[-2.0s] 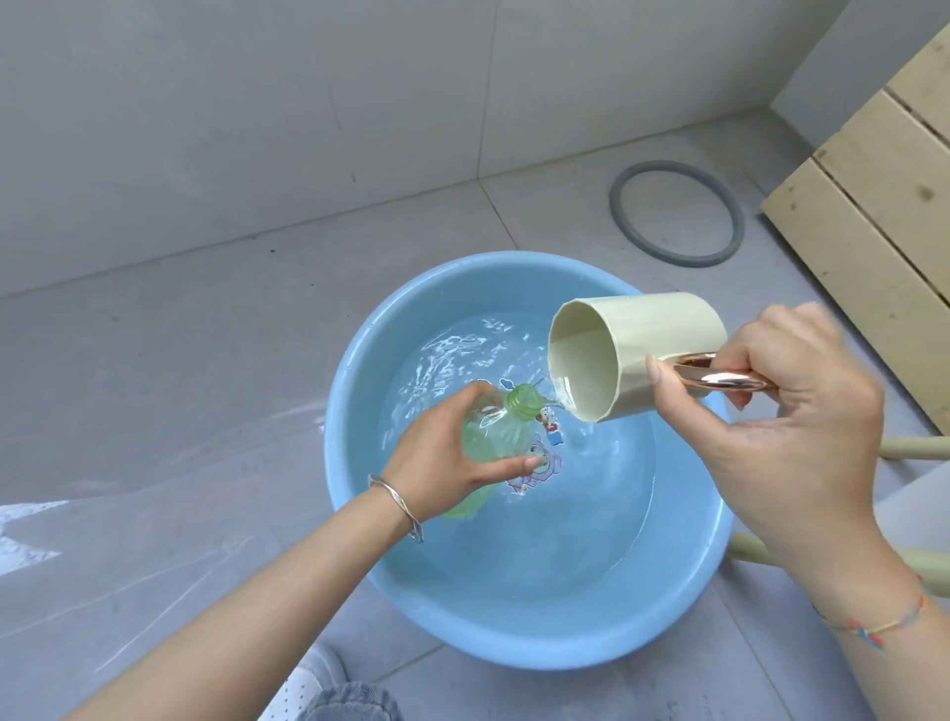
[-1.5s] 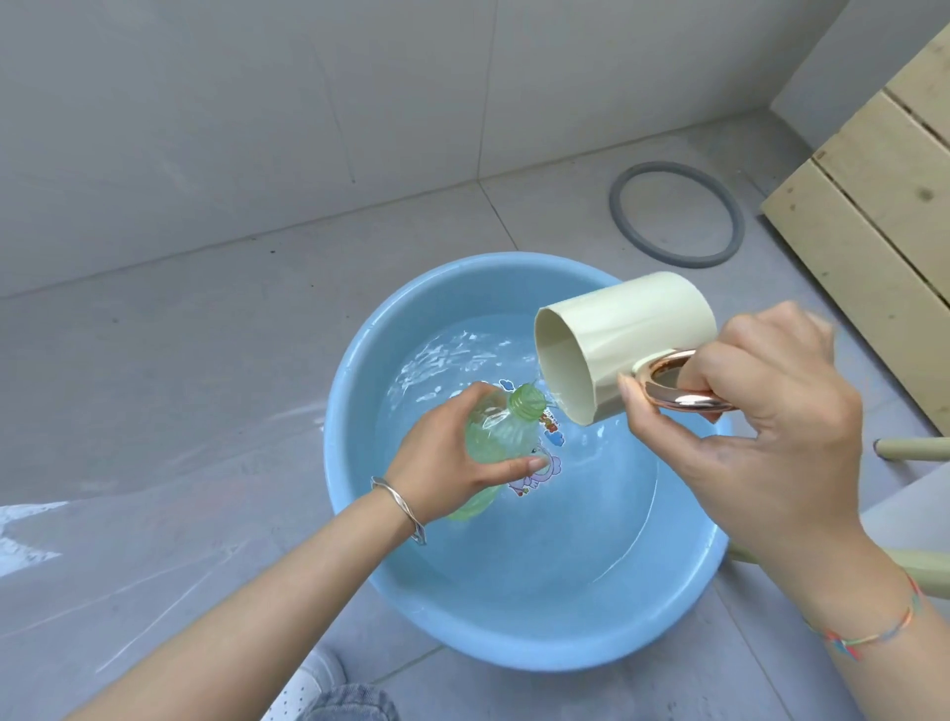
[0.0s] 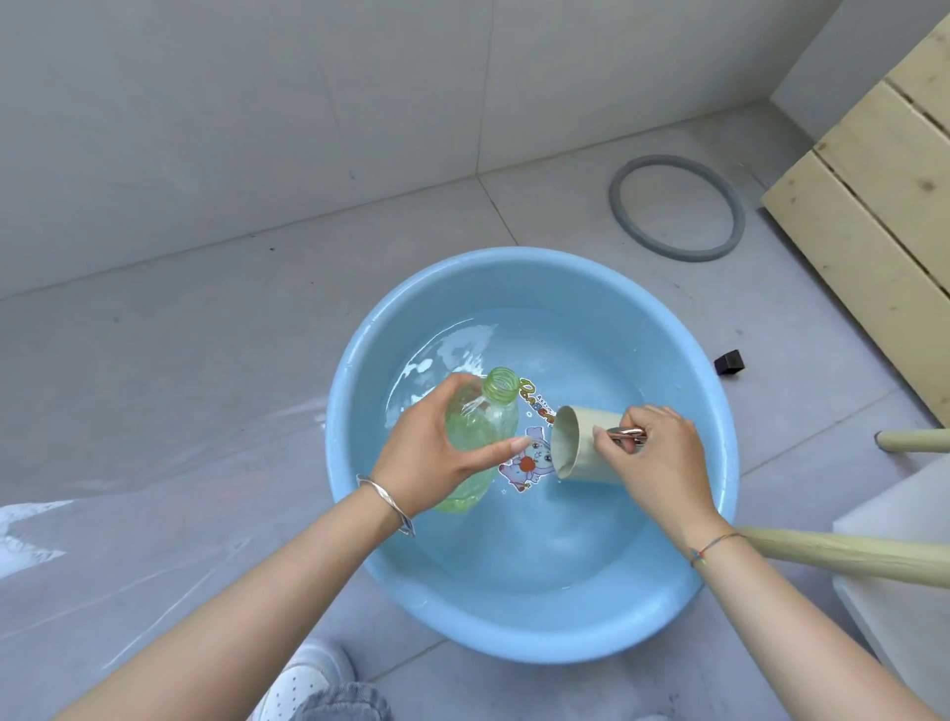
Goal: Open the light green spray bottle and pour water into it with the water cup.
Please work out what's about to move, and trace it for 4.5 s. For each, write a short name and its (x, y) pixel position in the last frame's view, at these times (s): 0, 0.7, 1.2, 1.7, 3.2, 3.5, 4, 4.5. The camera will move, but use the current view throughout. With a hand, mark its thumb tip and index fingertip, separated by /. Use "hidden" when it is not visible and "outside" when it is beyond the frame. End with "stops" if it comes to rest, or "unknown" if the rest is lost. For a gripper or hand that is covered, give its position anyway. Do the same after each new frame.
cream cup with copper ring handle: (591, 444) (606, 397) (616, 379) (617, 378) (637, 348) (615, 352) (625, 348) (596, 445)
light green textured spray bottle: (479, 433) (479, 436) (490, 444) (492, 444) (492, 446) (494, 448) (491, 446) (483, 445)
left hand: (528, 446)/(493, 390) (528, 451)/(493, 398) (536, 463)/(503, 403) (538, 465)/(505, 405) (537, 469)/(505, 406) (541, 469)/(508, 408) (539, 469)/(504, 409) (539, 465)/(495, 405)
right hand: (596, 431)/(634, 450) (679, 378)/(723, 413) (694, 367)/(744, 420) (670, 371)/(741, 422) (658, 354)/(717, 407) (623, 366)/(675, 416) (664, 345)/(719, 401) (602, 435)/(639, 452)

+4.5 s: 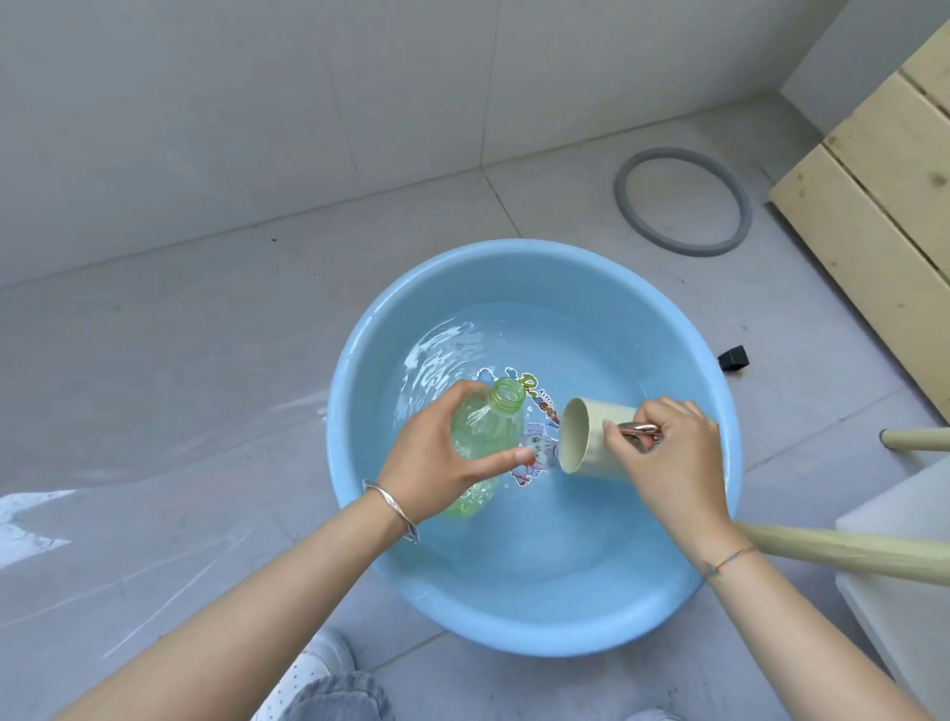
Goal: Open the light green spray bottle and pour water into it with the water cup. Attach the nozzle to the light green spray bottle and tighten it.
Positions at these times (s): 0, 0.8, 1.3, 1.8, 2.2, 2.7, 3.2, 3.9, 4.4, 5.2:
cream cup with copper ring handle: (598, 439) (595, 426) (614, 380) (621, 374) (627, 367) (632, 354) (617, 352) (633, 345) hidden hidden
light green textured spray bottle: (484, 437) (483, 438) (492, 439) (494, 443) (492, 443) (495, 443) (496, 443) (500, 425) (702, 267) hidden
left hand: (541, 458)/(497, 398) (530, 456)/(496, 397) (542, 461)/(508, 402) (541, 465)/(507, 402) (537, 464)/(503, 400) (550, 469)/(509, 403) (545, 465)/(509, 400) (559, 453)/(520, 381) (904, 312)/(767, 145) unknown
right hand: (604, 429)/(642, 446) (637, 407)/(685, 447) (689, 371)/(740, 420) (674, 363)/(735, 416) (666, 358)/(723, 410) (655, 349)/(716, 401) (632, 358)/(696, 416) (741, 332)/(793, 409) unknown

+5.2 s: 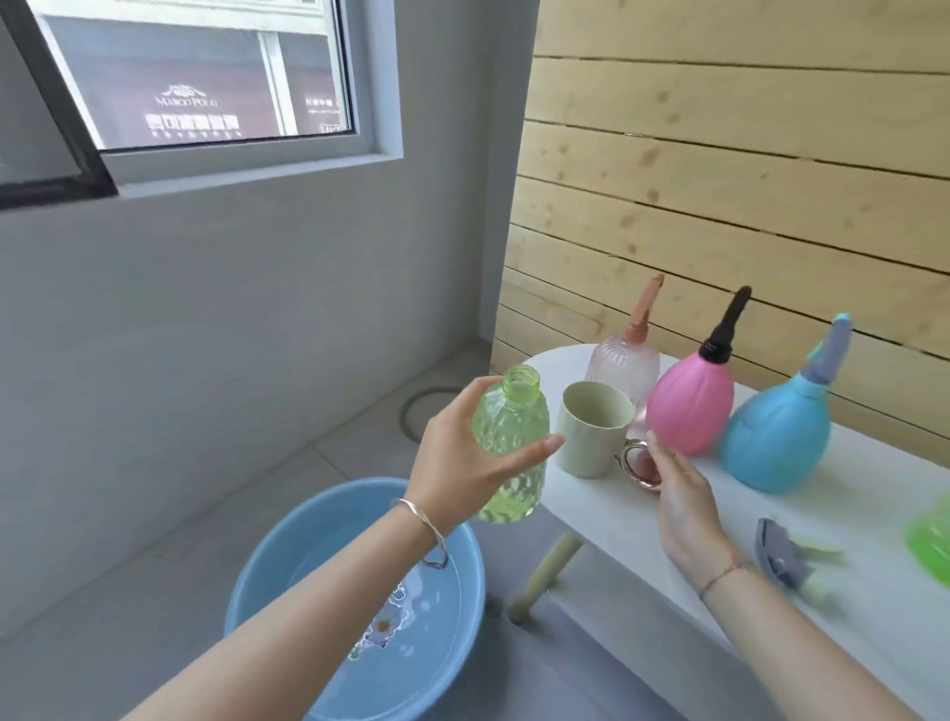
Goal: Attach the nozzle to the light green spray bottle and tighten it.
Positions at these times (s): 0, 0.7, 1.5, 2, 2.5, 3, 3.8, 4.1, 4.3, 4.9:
light green textured spray bottle: (509, 444) (722, 521) (801, 545) (796, 545) (798, 546) (795, 550) (780, 544) (782, 544) (780, 543) (798, 555)
gray and mint spray nozzle: (784, 556) (798, 566) outside outside outside (874, 424) (891, 438) (876, 427) (879, 435) (896, 437)
left hand: (564, 442)/(525, 392) (800, 534)/(727, 450) (890, 557)/(800, 479) (883, 554)/(796, 484) (889, 559)/(796, 479) (886, 552)/(798, 482) (832, 578)/(779, 470) (836, 578)/(783, 473) (844, 582)/(775, 472) (894, 436)/(877, 427)
right hand: (647, 435)/(641, 446) (799, 578)/(823, 576) outside outside outside/(933, 320) (839, 482)/(818, 452) (808, 459)/(839, 456) (811, 463)/(827, 445) (799, 458)/(831, 457) (814, 452)/(831, 452)

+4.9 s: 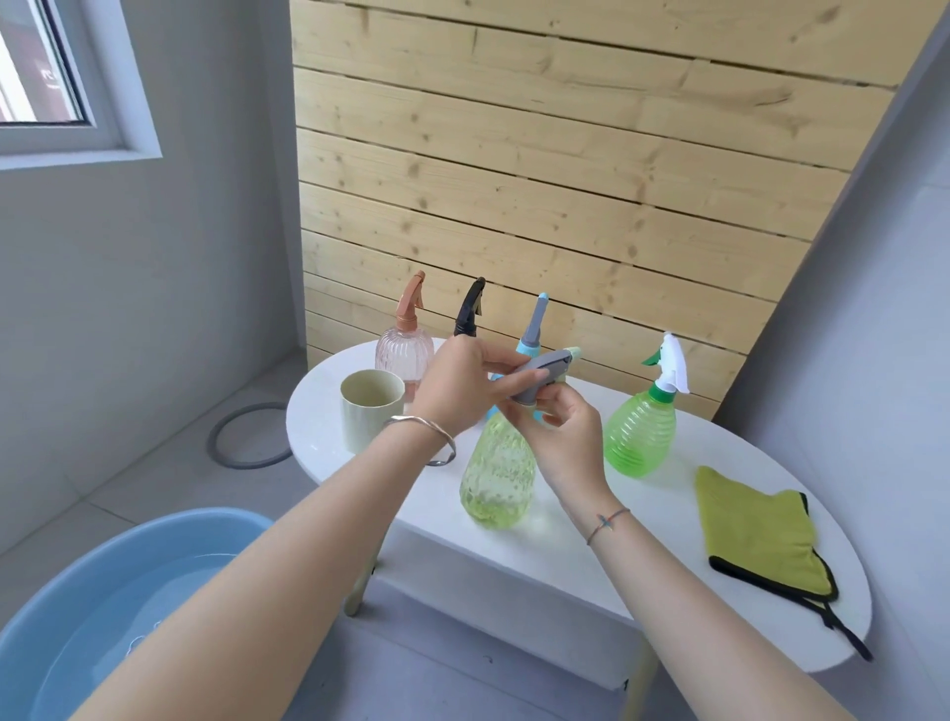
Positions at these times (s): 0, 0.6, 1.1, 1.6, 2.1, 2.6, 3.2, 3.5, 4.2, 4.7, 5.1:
light green textured spray bottle: (499, 470) (502, 467) (501, 469) (500, 471) (497, 472) (503, 468) (503, 468) (502, 468) (525, 472) stops
left hand: (540, 373)/(537, 369) (526, 375)/(529, 360) (524, 375)/(528, 364) (523, 374)/(529, 368) (520, 369)/(529, 364) (517, 489)/(506, 426) (515, 486)/(502, 427) (515, 486)/(502, 428) (545, 486)/(523, 430) (548, 485)/(528, 428) (538, 500)/(531, 438)
right hand: (501, 393)/(514, 392) (514, 403)/(507, 384) (508, 408)/(506, 385) (497, 399)/(515, 392) (492, 400)/(508, 385) (497, 403)/(508, 386) (517, 408)/(506, 388) (502, 402)/(510, 386) (519, 406)/(549, 401) (528, 406)/(532, 391) (529, 418)/(530, 401)

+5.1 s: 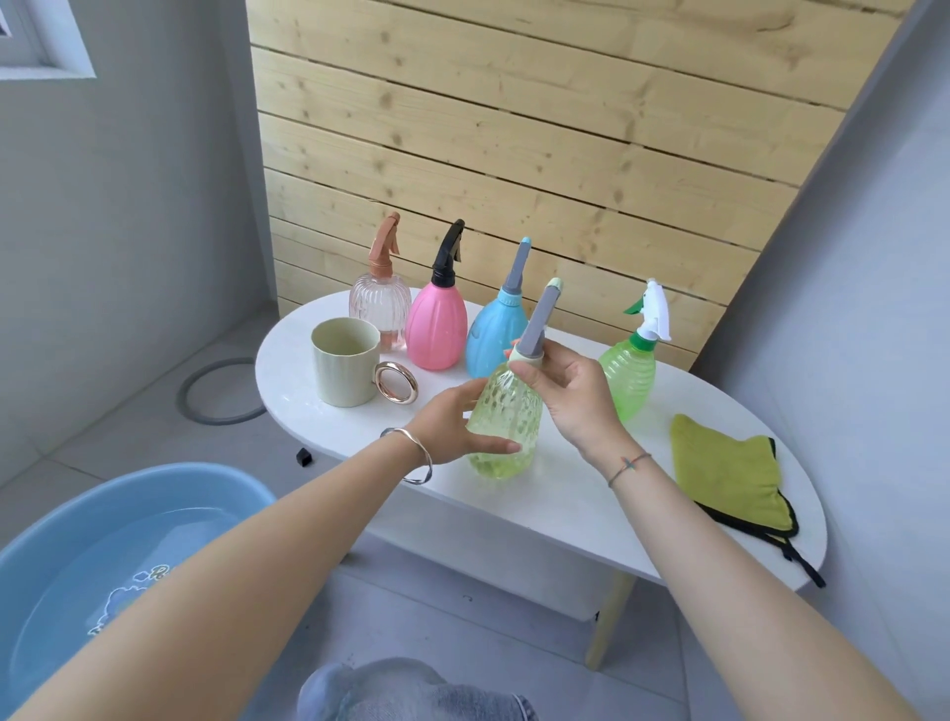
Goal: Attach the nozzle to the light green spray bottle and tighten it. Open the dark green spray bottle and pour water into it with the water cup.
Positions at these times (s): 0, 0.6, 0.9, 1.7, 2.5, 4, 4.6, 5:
light green textured spray bottle: (505, 421) (551, 376) (565, 360) (553, 361) stops
gray and mint spray nozzle: (539, 320) (598, 270) (605, 264) (590, 272) stops
dark green ribbed spray bottle: (626, 381) (626, 381) (626, 381) (626, 381) (623, 382) (545, 358) (558, 339) (539, 355)
white and green spray nozzle: (652, 314) (652, 314) (652, 314) (652, 314) (651, 318) (604, 226) (611, 209) (603, 219)
left hand: (517, 447)/(510, 386) (501, 334)/(477, 312) (517, 315)/(486, 289) (529, 322)/(505, 296) (566, 353)/(536, 312) (529, 304)/(540, 324) (579, 325)/(534, 293) (539, 274)/(530, 301)
right hand: (509, 365)/(510, 347) (568, 305)/(577, 289) (579, 298)/(586, 285) (562, 304)/(574, 286) (622, 334)/(635, 335) (579, 248)/(580, 254) (590, 232)/(589, 240) (579, 240)/(570, 244)

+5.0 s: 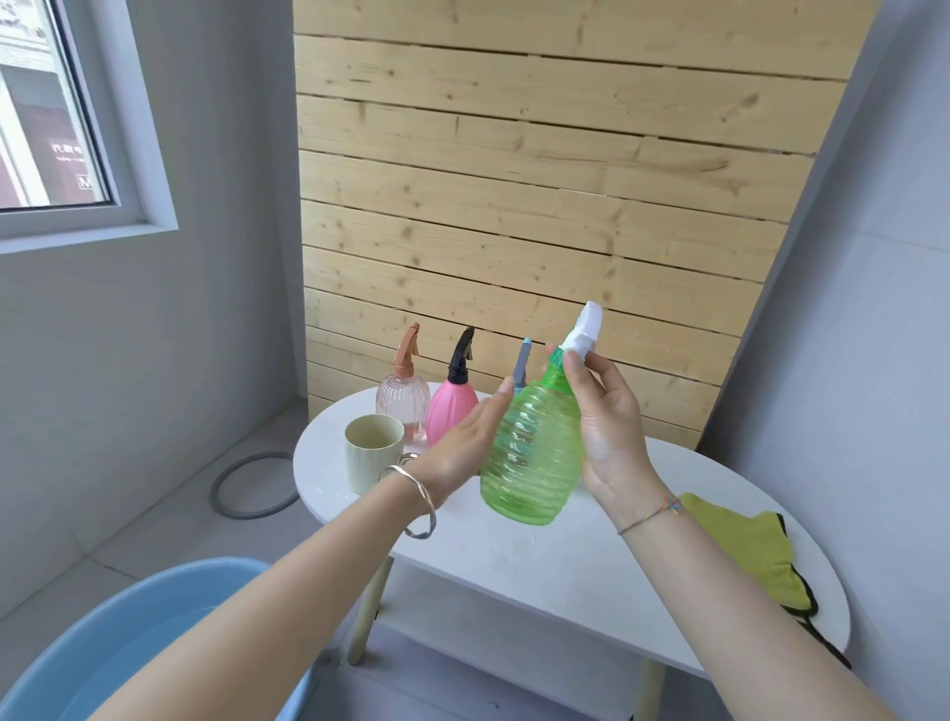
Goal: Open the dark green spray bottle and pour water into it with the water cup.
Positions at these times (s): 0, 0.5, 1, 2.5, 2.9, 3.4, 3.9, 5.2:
cream cup with copper ring handle: (374, 452) (374, 452) (374, 452) (378, 453) (346, 456) (152, 553) (198, 662) (189, 637)
dark green ribbed spray bottle: (533, 447) (536, 448) (485, 480) (316, 518) (192, 568) (78, 658) (103, 710) outside
white and green spray nozzle: (580, 334) (580, 332) (553, 388) (529, 509) (529, 509) hidden hidden hidden
left hand: (533, 381)/(531, 397) (552, 426)/(541, 406) (498, 462)/(488, 439) (329, 500)/(316, 486) (203, 547)/(187, 536) (93, 641)/(66, 628) (117, 691)/(92, 684) (138, 709)/(110, 684)
right hand: (562, 353)/(558, 354) (562, 347)/(558, 349) (551, 417)/(555, 401) (423, 454)/(414, 461) (397, 454)/(390, 470) (216, 510)/(207, 529) (203, 638)/(228, 630) (226, 599)/(244, 602)

